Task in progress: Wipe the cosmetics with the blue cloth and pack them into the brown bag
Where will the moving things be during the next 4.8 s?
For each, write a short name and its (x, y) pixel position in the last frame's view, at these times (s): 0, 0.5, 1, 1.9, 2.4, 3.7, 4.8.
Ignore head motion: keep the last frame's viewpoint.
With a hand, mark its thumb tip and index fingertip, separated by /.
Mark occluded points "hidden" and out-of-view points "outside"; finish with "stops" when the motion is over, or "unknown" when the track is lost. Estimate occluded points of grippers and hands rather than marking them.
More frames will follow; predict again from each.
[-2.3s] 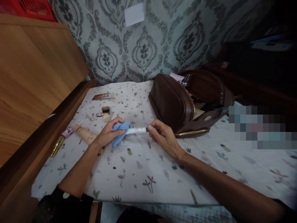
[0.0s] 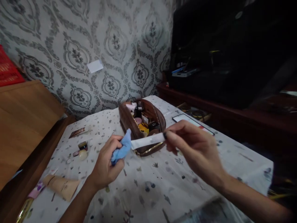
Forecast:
blue cloth: (123, 148) (142, 145) (135, 142) (135, 142) (135, 142) (136, 141) hidden
slim white tube with black cap: (148, 141) (171, 107) (152, 109) hidden hidden (145, 113) hidden
left hand: (121, 154)/(122, 155) (132, 147)/(146, 130) (133, 146)/(146, 129) (133, 146)/(146, 129) (134, 146)/(145, 130) (132, 146)/(145, 130) (116, 156)/(123, 153)
right hand: (166, 132)/(168, 138) (188, 99)/(188, 101) (153, 108)/(152, 108) (139, 119)/(135, 120) (140, 119)/(136, 120) (156, 109)/(162, 116) (143, 167)/(147, 177)

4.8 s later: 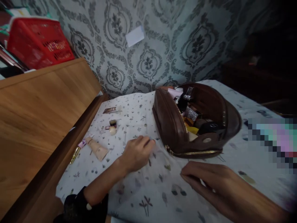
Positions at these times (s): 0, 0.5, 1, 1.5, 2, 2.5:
blue cloth: hidden (108, 126) (111, 128) (113, 129) (127, 137) (140, 148)
cream egg-shaped cosmetic: (112, 130) (112, 130) (116, 131) (120, 131) (130, 138) (146, 148)
pink lip gloss: (107, 128) (115, 127) (121, 127) (125, 126) (121, 127) (121, 127)
left hand: (144, 146)/(152, 145) (106, 129)/(107, 127) (112, 130)/(114, 126) (115, 131)/(117, 127) (127, 138)/(130, 134) (146, 145)/(143, 146)
right hand: (179, 174)/(182, 186) (139, 160)/(141, 167) (139, 158)/(141, 162) (136, 155)/(142, 158) (137, 153)/(143, 157) (142, 157)/(145, 146)

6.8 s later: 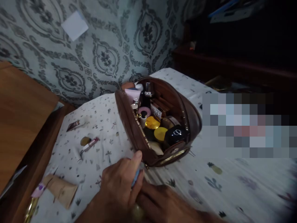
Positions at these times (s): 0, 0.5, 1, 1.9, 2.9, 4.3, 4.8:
blue cloth: (136, 177) (111, 176) (77, 191) (34, 210) (104, 181) (95, 200) (96, 204)
shiny gold tube: (31, 209) (31, 209) (31, 209) hidden (118, 160) (120, 161) (127, 197)
cream egg-shaped cosmetic: (137, 212) (123, 186) (113, 168) (113, 169) hidden hidden hidden
left hand: (137, 172)/(137, 151) (113, 173)/(118, 164) (77, 175)/(83, 165) (37, 200)/(34, 203) (98, 161)/(102, 158) (91, 185)/(99, 174) (99, 196)/(109, 187)
right hand: (138, 213)/(131, 205) (125, 190)/(119, 181) (116, 173)/(112, 160) (119, 175)/(111, 164) (110, 182)/(109, 176) (105, 187)/(109, 173) (96, 212)/(113, 207)

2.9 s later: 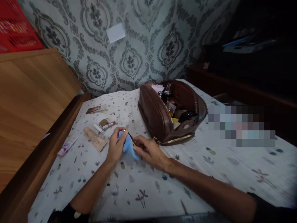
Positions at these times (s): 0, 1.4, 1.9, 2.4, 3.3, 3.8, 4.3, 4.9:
blue cloth: (128, 146) (124, 152) (127, 153) (122, 153) (126, 149) (145, 149) (157, 120) (152, 124)
shiny gold tube: (132, 141) (137, 139) (141, 163) (135, 156) (139, 140) (160, 158) (243, 144) (184, 117)
left hand: (126, 130)/(126, 131) (126, 139)/(125, 140) (133, 145)/(135, 146) (122, 133)/(123, 139) (122, 137)/(128, 135) (150, 135)/(149, 134) (159, 125)/(175, 120) (155, 131)/(170, 123)
right hand: (133, 147)/(131, 144) (137, 141)/(135, 138) (130, 153)/(136, 161) (129, 160)/(128, 154) (130, 155)/(133, 146) (161, 164)/(157, 152) (236, 135)/(242, 122) (201, 100)/(197, 100)

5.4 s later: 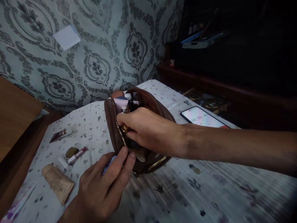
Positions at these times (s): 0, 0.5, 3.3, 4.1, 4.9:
blue cloth: (109, 165) (109, 165) (56, 178) (25, 220) (67, 194)
cream egg-shaped cosmetic: (95, 187) (95, 187) (95, 187) (98, 181) (100, 175)
large beige tube: (58, 183) (58, 183) (37, 182) (27, 201) (70, 190)
left hand: (117, 169)/(131, 156) (120, 169)/(132, 156) (64, 182)/(69, 171) (31, 204)/(31, 195) (72, 184)/(75, 176)
right hand: (130, 132)/(124, 134) (129, 130)/(125, 133) (143, 177)/(121, 162) (99, 185)/(90, 180) (102, 181)/(95, 171)

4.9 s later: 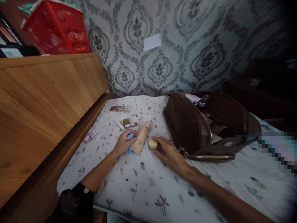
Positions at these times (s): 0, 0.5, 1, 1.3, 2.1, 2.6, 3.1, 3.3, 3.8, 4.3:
blue cloth: (130, 142) (121, 129) (118, 133) (130, 144) (150, 152) (146, 152) (147, 152) (146, 153) (143, 155) (142, 152)
small white tube with pink stripe: (120, 125) (122, 128) (124, 131) (139, 136) (158, 148) (157, 147) (158, 142) (158, 141) (149, 150) (154, 152)
left hand: (137, 137)/(136, 135) (118, 131)/(123, 124) (120, 133)/(122, 130) (135, 138)/(137, 136) (156, 158)/(154, 142) (155, 156)/(149, 158) (157, 157)/(154, 154) (157, 156)/(153, 157) (149, 146)/(146, 143) (145, 140)/(143, 147)
right hand: (154, 148)/(150, 139) (155, 148)/(150, 138) (157, 147)/(152, 142) (155, 149)/(151, 141) (153, 150)/(154, 150) (154, 152)/(153, 153) (156, 147)/(152, 146) (155, 150)/(152, 150) (151, 158)/(156, 159) (153, 156)/(155, 155)

